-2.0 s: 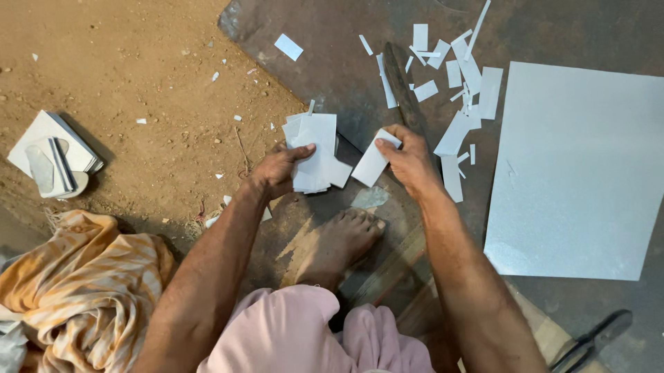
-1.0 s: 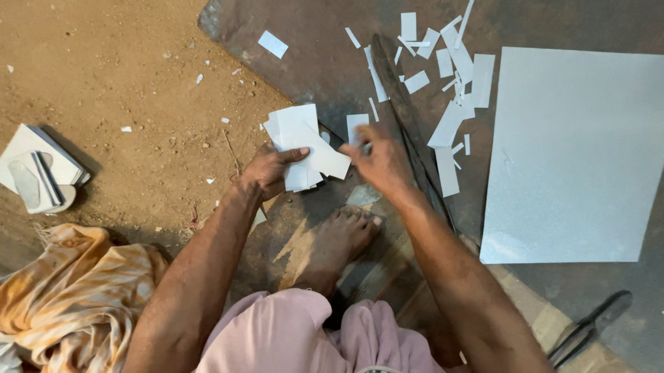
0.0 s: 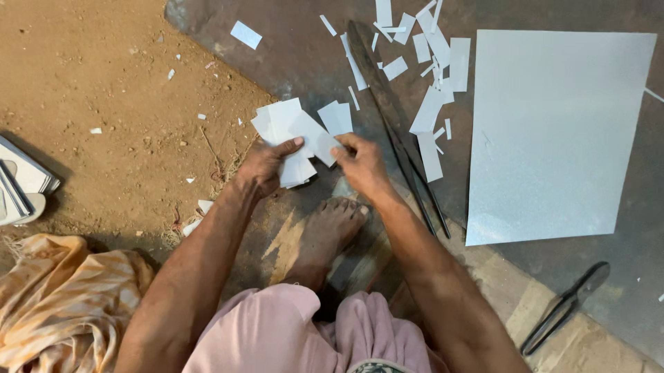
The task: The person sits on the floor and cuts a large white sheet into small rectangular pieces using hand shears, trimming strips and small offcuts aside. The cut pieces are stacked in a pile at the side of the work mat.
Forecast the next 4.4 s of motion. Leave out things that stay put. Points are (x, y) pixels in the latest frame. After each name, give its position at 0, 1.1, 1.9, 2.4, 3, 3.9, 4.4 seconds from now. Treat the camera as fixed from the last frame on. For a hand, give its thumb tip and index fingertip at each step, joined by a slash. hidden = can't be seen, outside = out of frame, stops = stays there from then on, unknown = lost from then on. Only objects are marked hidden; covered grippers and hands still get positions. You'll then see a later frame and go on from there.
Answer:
left hand: (302, 141)/(300, 130) (309, 153)/(306, 140) (306, 140)/(304, 134) (292, 128)/(301, 129) (312, 147)/(304, 133) (282, 132)/(296, 128) (293, 136)/(288, 127)
right hand: (333, 149)/(338, 138) (335, 133)/(340, 128) (348, 116)/(349, 113) (348, 133)/(347, 133) (327, 140)/(331, 134) (349, 133)/(357, 121) (325, 165)/(325, 164)

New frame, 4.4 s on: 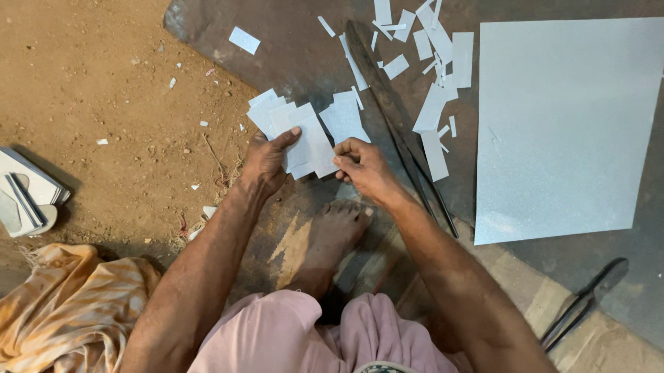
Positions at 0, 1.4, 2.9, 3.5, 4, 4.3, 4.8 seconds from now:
stack of small white rectangular pieces: (287, 133) (299, 134) (293, 129) (304, 136) (295, 135) (299, 135) (310, 139)
left hand: (299, 129)/(294, 120) (302, 129)/(306, 126) (285, 122)/(306, 123) (322, 146)/(315, 135) (304, 137)/(298, 128) (303, 130)/(308, 132) (315, 142)/(312, 131)
right hand: (334, 158)/(333, 157) (330, 145)/(330, 138) (352, 140)/(349, 139) (332, 146)/(335, 145) (362, 118)/(365, 109) (336, 139)/(336, 134) (329, 152)/(331, 149)

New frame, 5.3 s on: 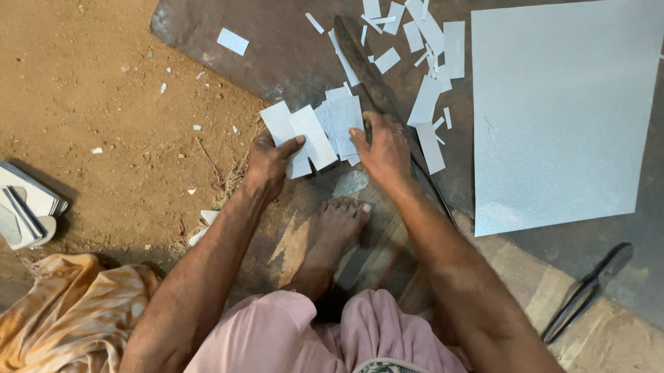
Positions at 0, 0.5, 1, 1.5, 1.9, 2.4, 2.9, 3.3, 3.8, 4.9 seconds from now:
stack of small white rectangular pieces: (297, 139) (303, 142) (296, 141) (334, 118) (328, 118) (308, 140) (312, 174) (303, 183) (272, 133) (26, 209)
left hand: (300, 141)/(296, 132) (306, 143)/(305, 130) (292, 125)/(295, 127) (321, 142)/(325, 133) (321, 144)/(323, 132) (304, 129)/(274, 108) (317, 146)/(328, 137) (309, 149)/(331, 152) (267, 153)/(265, 136) (274, 210)/(276, 194)
right hand: (350, 134)/(359, 124) (341, 141)/(349, 128) (367, 132)/(371, 121) (335, 133)/(358, 103) (334, 141)/(349, 113) (313, 178)/(319, 140) (311, 220)/(315, 123) (306, 216)/(290, 133) (287, 193)/(287, 113) (409, 163)/(428, 147)

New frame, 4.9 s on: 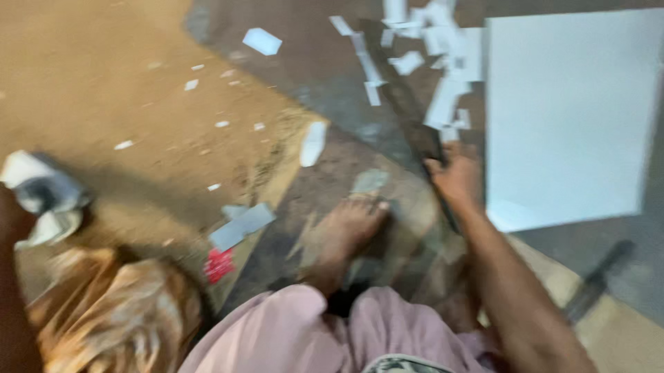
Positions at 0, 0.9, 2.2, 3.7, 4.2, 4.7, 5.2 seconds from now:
stack of small white rectangular pieces: (44, 194) hidden hidden hidden (44, 210) stops
large white sheet: (571, 119) (571, 119) (571, 119) (461, 71) (430, 54) (449, 55) (452, 57)
small white rectangular piece: hidden hidden (380, 123) (346, 60) (321, 126) (349, 130) (357, 133)
small white rectangular piece: hidden (390, 131) (354, 128) hidden hidden hidden hidden
left hand: (294, 205)/(296, 189) (380, 133)/(379, 128) (342, 128)/(345, 121) (328, 65)/(327, 57) (309, 119)/(300, 109) (329, 132)/(322, 127) (353, 125)/(352, 121)
right hand: (428, 161)/(448, 145) (426, 128)/(427, 129) (391, 122)/(392, 129) (519, 189)/(520, 168) (510, 141)/(533, 121) (366, 146)/(367, 123) (372, 150)/(375, 126)

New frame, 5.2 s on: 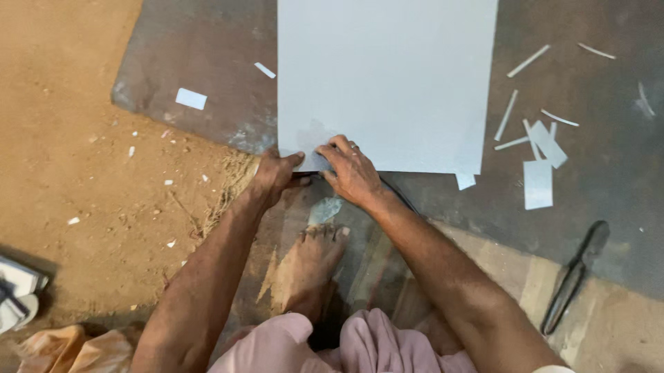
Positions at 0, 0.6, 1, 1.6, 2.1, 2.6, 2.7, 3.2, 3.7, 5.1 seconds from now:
large white sheet: (384, 73) (356, 46) (285, 13) (310, 24) (311, 28) (315, 29) (313, 28) (313, 26) (318, 24) (318, 19)
long dark hand shears: (396, 194) (356, 161) (355, 168) (334, 156) (332, 157) (331, 157) (329, 156) (326, 156) (321, 130) (307, 95)
small white rectangular piece: (307, 161) (288, 117) (282, 113) (275, 109) (277, 111) (279, 114) (279, 114) (279, 115) (287, 112) (298, 120)
left hand: (301, 154)/(302, 149) (279, 113)/(273, 91) (248, 95)/(237, 85) (267, 112)/(251, 106) (268, 114)/(240, 110) (269, 116)/(256, 104) (269, 116)/(256, 104) (269, 121)/(253, 124) (276, 115)/(279, 112) (284, 124)/(286, 122)
right hand: (325, 174)/(322, 151) (402, 234)/(417, 225) (417, 282)/(425, 278) (400, 283)/(388, 264) (398, 276)/(389, 248) (392, 283)/(387, 243) (386, 274)/(383, 250) (376, 273)/(371, 246) (367, 228)/(369, 227) (348, 178)/(349, 173)

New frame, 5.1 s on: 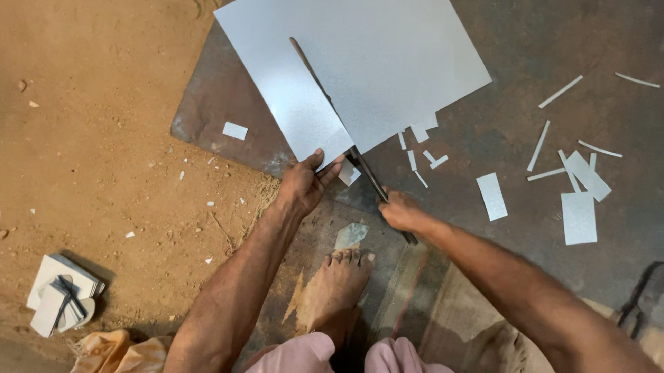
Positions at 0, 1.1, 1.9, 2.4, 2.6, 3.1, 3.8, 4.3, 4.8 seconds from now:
large white sheet: (353, 62) (395, 52) stops
long dark hand shears: (340, 124) (352, 125) (368, 177) (339, 121) (334, 113) (357, 167) (343, 153) (339, 155) (343, 163)
long wide white strip: hidden (293, 92) (371, 70) (343, 59) (340, 37) (344, 46) (354, 58) (357, 56) (371, 60)
small white rectangular piece: (331, 148) (339, 163) (324, 139) (278, 106) (267, 71) (271, 91) (290, 104) (289, 108) (293, 114)
left hand: (318, 152)/(320, 149) (321, 164)/(330, 160) (321, 145)/(318, 138) (275, 107)/(274, 99) (263, 73)/(260, 60) (268, 92)/(265, 82) (284, 105)/(283, 100) (285, 110)/(285, 102) (288, 118)/(287, 113)
right hand: (378, 204)/(379, 198) (355, 151)/(353, 153) (348, 140)/(348, 132) (366, 176)/(378, 159) (378, 183)/(383, 179) (442, 263)/(424, 246) (419, 251)/(396, 229) (397, 244)/(395, 219) (397, 239)/(394, 234)

